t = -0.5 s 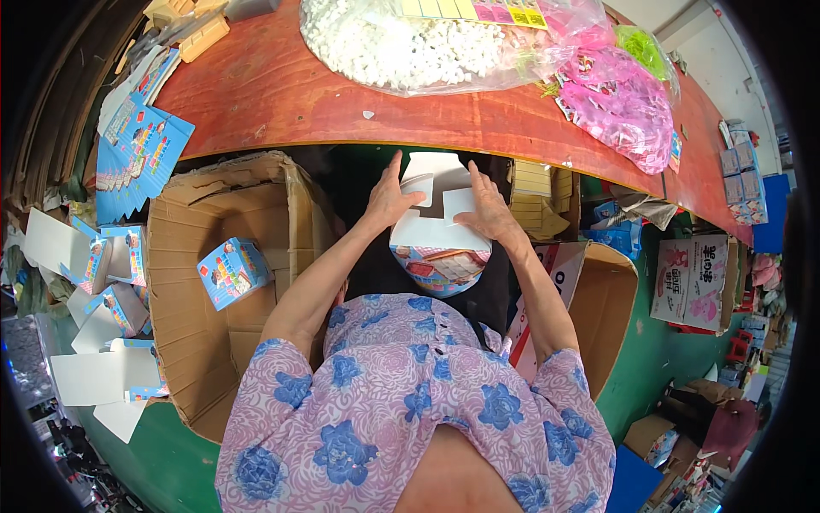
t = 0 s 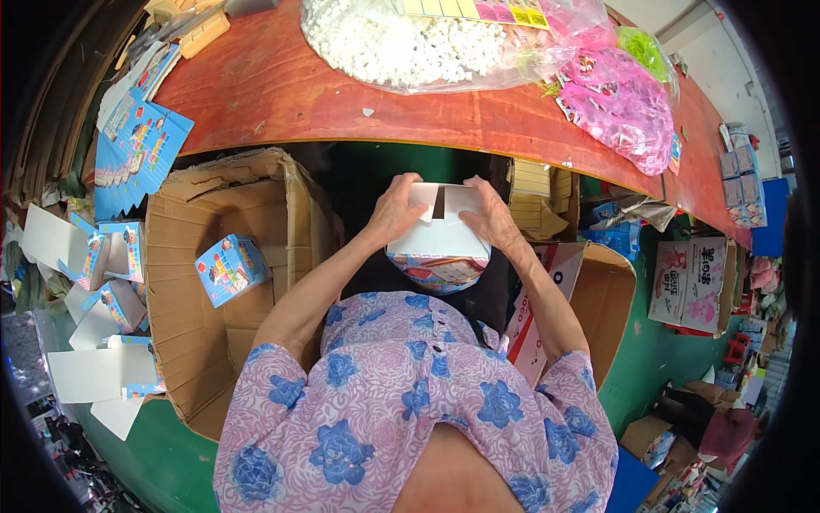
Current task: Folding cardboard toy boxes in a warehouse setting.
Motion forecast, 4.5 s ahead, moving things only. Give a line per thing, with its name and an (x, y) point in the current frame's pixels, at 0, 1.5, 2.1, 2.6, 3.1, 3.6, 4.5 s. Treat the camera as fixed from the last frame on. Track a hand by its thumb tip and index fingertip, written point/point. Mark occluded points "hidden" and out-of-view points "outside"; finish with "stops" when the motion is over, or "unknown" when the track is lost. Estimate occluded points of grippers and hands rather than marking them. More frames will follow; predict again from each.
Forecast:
left hand: (426, 209)/(420, 184) (413, 216)/(426, 216) (416, 214)/(427, 214) (407, 211)/(417, 209) (398, 216)/(409, 214) (405, 219)/(419, 219) (406, 229)/(421, 220)
right hand: (465, 222)/(470, 187) (460, 231)/(460, 185) (449, 235)/(454, 196) (450, 225)/(452, 192) (454, 234)/(449, 199) (459, 237)/(455, 195) (468, 245)/(457, 205)

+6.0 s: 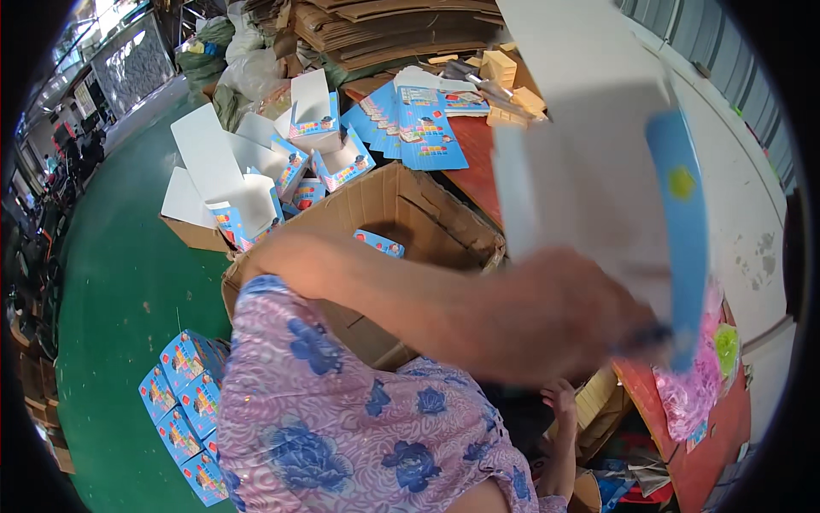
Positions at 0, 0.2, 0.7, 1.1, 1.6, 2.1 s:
blue and white cardboard toy box: (602, 212) (340, 65) (235, 145) (237, 153) (237, 148) hidden
left hand: (603, 345)/(624, 321) (377, 114)/(396, 102) (248, 181)/(240, 182) (245, 163)/(239, 154) (305, 141)/(304, 136) (404, 176)/(411, 165)
right hand: (554, 381)/(552, 377) (539, 393)/(536, 391) (515, 402)/(514, 402) (503, 401)/(503, 401) (499, 414)/(500, 413) (487, 412)/(489, 412)

